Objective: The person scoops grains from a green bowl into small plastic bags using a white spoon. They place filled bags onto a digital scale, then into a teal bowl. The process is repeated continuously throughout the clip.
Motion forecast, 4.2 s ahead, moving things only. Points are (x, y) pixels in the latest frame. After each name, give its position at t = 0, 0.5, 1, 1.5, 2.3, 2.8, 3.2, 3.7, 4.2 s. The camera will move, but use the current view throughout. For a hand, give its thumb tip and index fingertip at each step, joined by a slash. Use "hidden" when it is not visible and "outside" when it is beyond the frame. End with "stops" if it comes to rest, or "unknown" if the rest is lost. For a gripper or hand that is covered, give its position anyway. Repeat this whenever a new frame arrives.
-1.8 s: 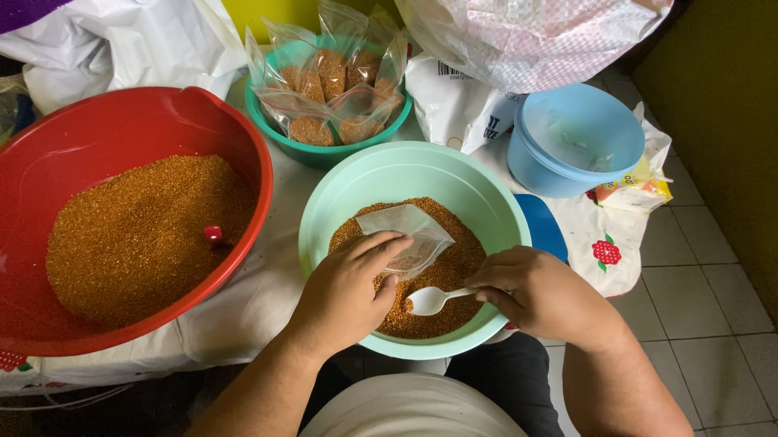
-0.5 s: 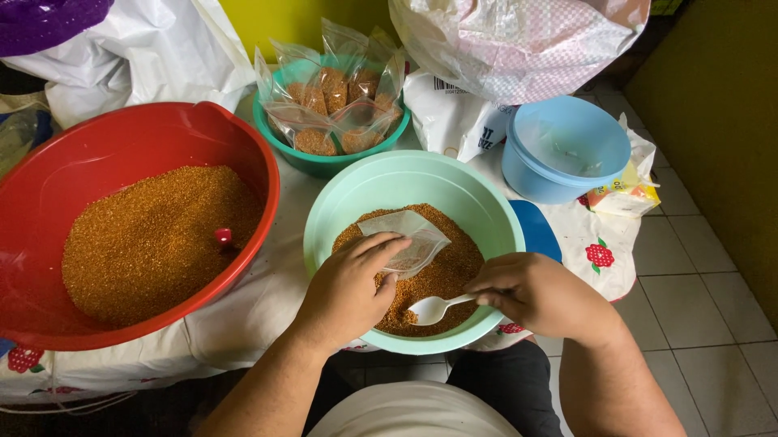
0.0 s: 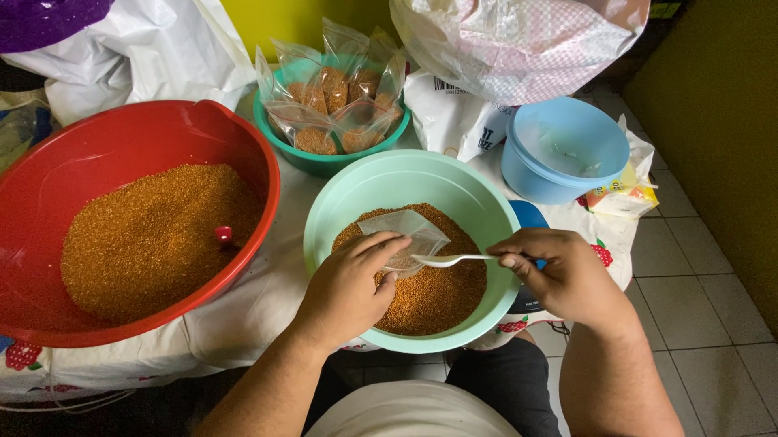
white plastic spoon: (459, 257) (464, 255) (466, 258) (472, 262) (460, 280) (460, 290) (466, 288) (466, 281) (457, 292)
right hand: (501, 258)/(489, 257) (494, 256)/(486, 255) (495, 260)/(485, 258) (503, 265)/(494, 263) (485, 279)/(476, 276) (482, 289)/(475, 284) (496, 289)/(488, 282) (497, 281)/(487, 275) (478, 292)/(469, 286)

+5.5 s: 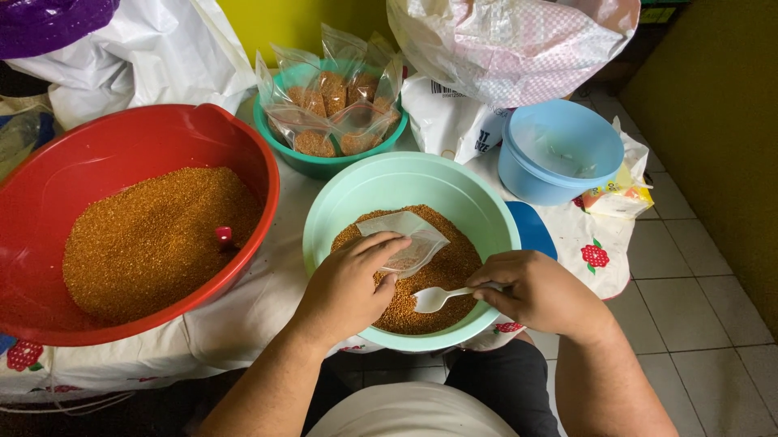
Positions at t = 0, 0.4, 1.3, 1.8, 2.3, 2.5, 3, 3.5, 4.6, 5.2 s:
white plastic spoon: (451, 294) (452, 267) (450, 293) (457, 260) (458, 289) (454, 293) (452, 271) (468, 282) (476, 263) (453, 293)
right hand: (473, 290)/(464, 287) (486, 269)/(479, 266) (471, 291)/(464, 286) (493, 262)/(485, 261) (483, 286)/(475, 281) (477, 289)/(468, 283) (488, 270)/(479, 267) (492, 280)/(485, 275) (509, 264)/(501, 261) (479, 288)/(471, 284)

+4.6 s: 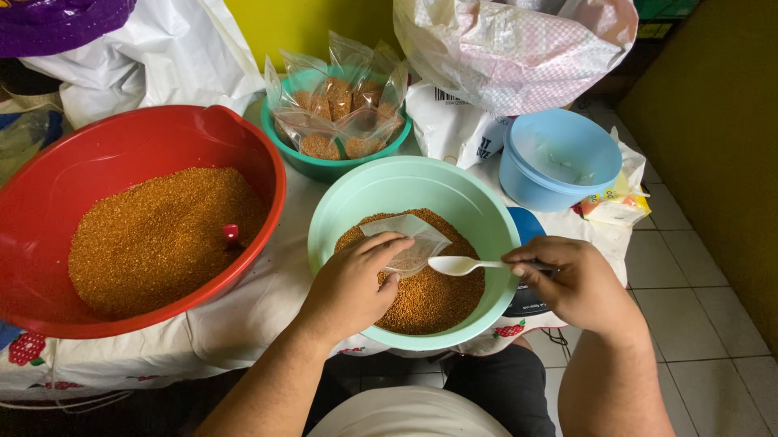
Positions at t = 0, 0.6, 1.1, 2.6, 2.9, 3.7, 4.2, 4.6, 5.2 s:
white plastic spoon: (479, 263) (456, 293) (472, 257) (486, 209) (452, 219) (449, 231) (447, 237) (444, 231) (440, 250)
small clear plastic bag: (407, 243) (408, 243) (407, 243) (412, 243) (400, 202) (409, 186) (413, 208) (405, 232) (402, 231)
left hand: (393, 275)/(410, 242) (392, 274)/(410, 240) (393, 274)/(410, 242) (395, 258)/(412, 231) (378, 200)/(393, 179) (391, 156)/(410, 146) (388, 205)/(401, 189) (380, 241)/(394, 224) (382, 250)/(392, 224)
right hand: (512, 265)/(504, 262) (482, 288)/(474, 285) (510, 262)/(499, 258) (518, 219)/(515, 216) (477, 227)/(475, 223) (465, 236)/(464, 229) (468, 237)/(465, 230) (465, 232)/(465, 225) (465, 253)/(459, 244)

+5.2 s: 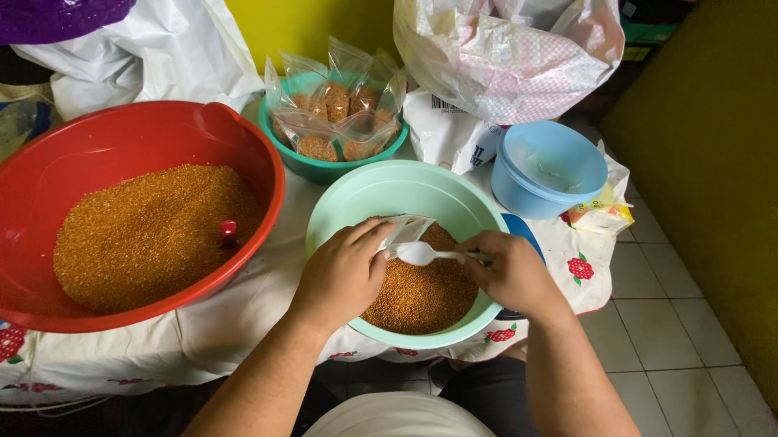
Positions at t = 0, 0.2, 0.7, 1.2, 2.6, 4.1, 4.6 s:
white plastic spoon: (438, 255) (448, 275) (442, 294) (446, 257) (469, 280) (441, 305) (455, 258)
left hand: (382, 253)/(392, 227) (375, 254)/(394, 231) (377, 265)/(394, 238) (381, 268)/(395, 241) stops
right hand: (462, 258)/(456, 249) (474, 283)/(468, 271) (471, 299)/(461, 290) (484, 266)/(477, 261) (501, 283)/(492, 278) (464, 302)/(457, 298) (492, 264)/(485, 259)

